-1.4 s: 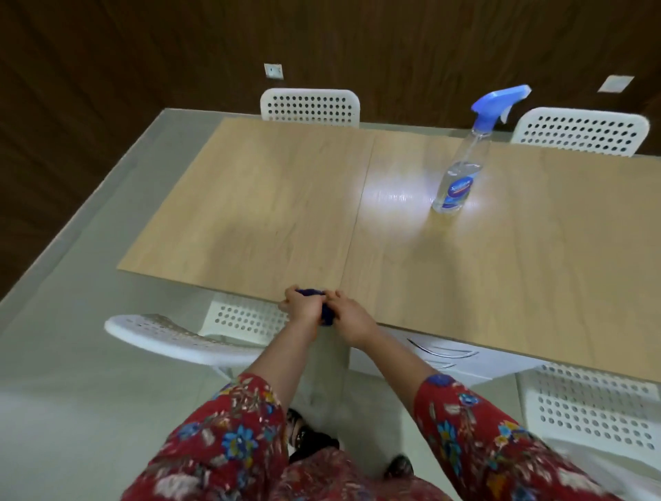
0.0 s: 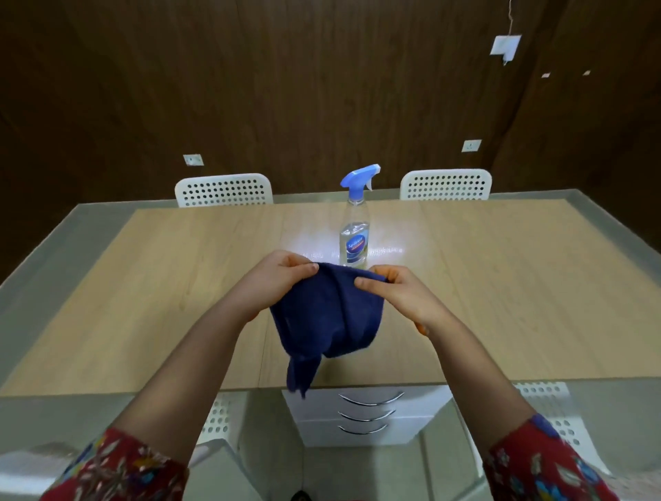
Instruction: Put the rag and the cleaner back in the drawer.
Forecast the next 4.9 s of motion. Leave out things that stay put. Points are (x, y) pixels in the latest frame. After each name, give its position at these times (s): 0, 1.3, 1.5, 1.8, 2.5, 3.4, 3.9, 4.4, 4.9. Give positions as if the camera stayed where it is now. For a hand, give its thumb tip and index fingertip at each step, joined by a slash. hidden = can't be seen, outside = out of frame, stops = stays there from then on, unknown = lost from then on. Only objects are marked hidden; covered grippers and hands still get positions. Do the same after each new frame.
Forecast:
dark blue rag: (326, 315) (347, 309) (341, 323) (341, 302) (343, 375) (347, 364) (321, 369) (271, 390) (280, 413)
white drawer with metal handle: (370, 398) (370, 398) (370, 398) (370, 398) (370, 398) (370, 398) (370, 398) (370, 399) (382, 421)
left hand: (318, 263)/(323, 280) (316, 302)/(315, 264) (310, 287)/(313, 267) (320, 279)/(318, 272) (316, 351)/(311, 351) (309, 346)/(316, 347) (310, 335)/(318, 343) (255, 363)/(260, 368) (269, 384)/(272, 391)
right hand: (357, 282)/(354, 285) (378, 293)/(383, 257) (374, 309)/(377, 272) (378, 293)/(382, 281) (371, 361)/(367, 359) (379, 341)/(374, 337) (360, 328)/(347, 328) (366, 413)/(368, 393) (359, 437)/(376, 467)

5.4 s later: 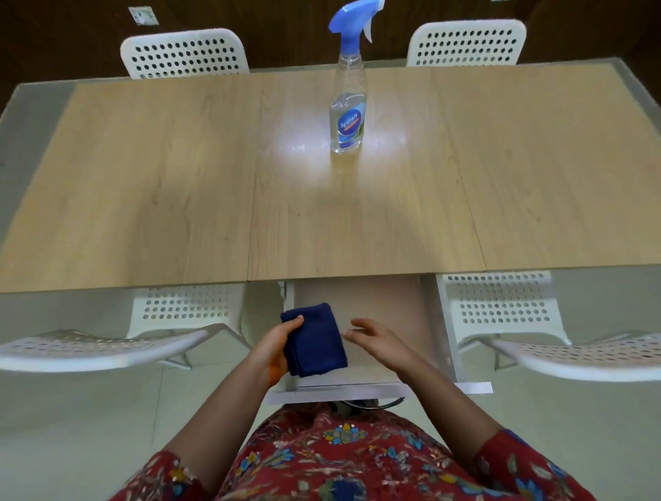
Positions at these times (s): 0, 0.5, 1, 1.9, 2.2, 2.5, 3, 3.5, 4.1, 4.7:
clear spray bottle with blue nozzle: (349, 101) (349, 101) (349, 101) (347, 92) (347, 136) (341, 247) (356, 324) (390, 318) (386, 323) (386, 323)
white drawer with metal handle: (374, 356) (374, 356) (374, 356) (374, 356) (374, 356) (374, 356) (374, 356) (374, 356) (370, 355) (368, 327)
left hand: (306, 320)/(310, 327) (282, 326)/(283, 322) (279, 249)/(280, 238) (283, 209)/(285, 200) (281, 218)/(278, 199) (268, 275)/(266, 257) (263, 303)/(266, 272) (272, 312)/(264, 273) (282, 298)/(266, 273) (283, 298)/(266, 272)
right hand: (343, 328)/(347, 326) (336, 344)/(339, 336) (347, 275)/(344, 274) (324, 120)/(363, 98) (328, 178)/(357, 147) (353, 304)/(353, 240) (372, 348)/(380, 315) (368, 324)/(416, 317) (381, 390)/(370, 404) (360, 363)/(374, 366)

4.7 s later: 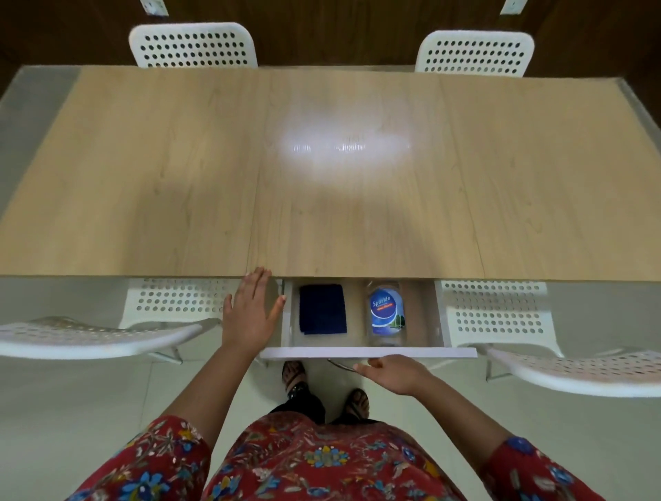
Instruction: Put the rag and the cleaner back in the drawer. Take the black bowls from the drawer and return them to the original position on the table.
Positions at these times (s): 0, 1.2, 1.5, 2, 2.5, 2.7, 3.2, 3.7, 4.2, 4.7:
white drawer with metal handle: (364, 329) (357, 282) stops
second white drawer with metal handle: hidden (348, 285) (351, 288) (351, 329) (349, 349) (349, 349) (349, 349) (349, 349) (349, 349) (355, 354)
black square bowl with light rim: hidden hidden hidden (348, 313) (350, 337) (351, 336) (338, 319) (352, 225) stops
black rounded square bowl: hidden hidden hidden hidden hidden hidden (327, 355) (339, 252) stops
left hand: (280, 295)/(265, 268) (266, 299)/(265, 272) (265, 306)/(265, 272) (269, 316)/(265, 275) (269, 315)/(264, 273) (270, 314)/(265, 273) (268, 319)/(265, 275) (270, 322)/(267, 276) (277, 314)/(264, 274) (281, 303)/(263, 273)
right hand: (355, 364)/(368, 368) (337, 318)/(337, 298) (332, 328)/(339, 310) (332, 362)/(341, 380) (364, 344)/(375, 345) (368, 359)/(371, 358) (368, 334)/(362, 338) (375, 249)/(371, 257) (355, 340)/(350, 351) (356, 396)/(362, 402)

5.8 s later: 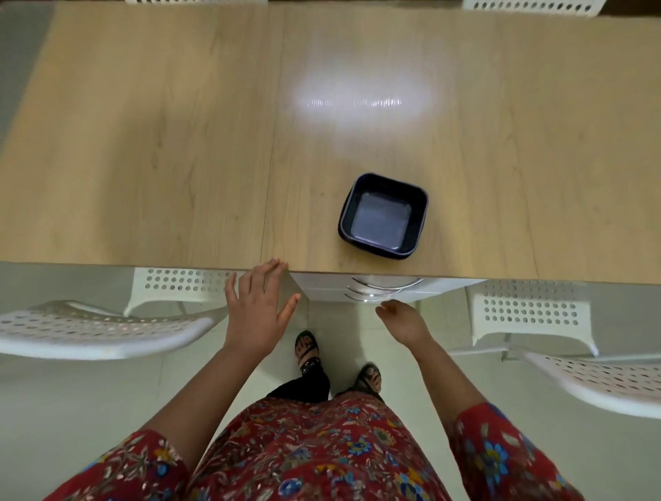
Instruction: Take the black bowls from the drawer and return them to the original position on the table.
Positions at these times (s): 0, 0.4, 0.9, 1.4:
black square bowl with light rim: (384, 215) (383, 217) (402, 198) (453, 136)
black rounded square bowl: (372, 249) (372, 249) (368, 234) (341, 145)
left hand: (293, 293)/(279, 268) (293, 252)/(289, 246) (340, 213)/(339, 206) (304, 151)/(312, 141)
right hand: (379, 308)/(381, 304) (407, 229)/(421, 221) (430, 223)/(445, 189) (484, 150)/(485, 131)

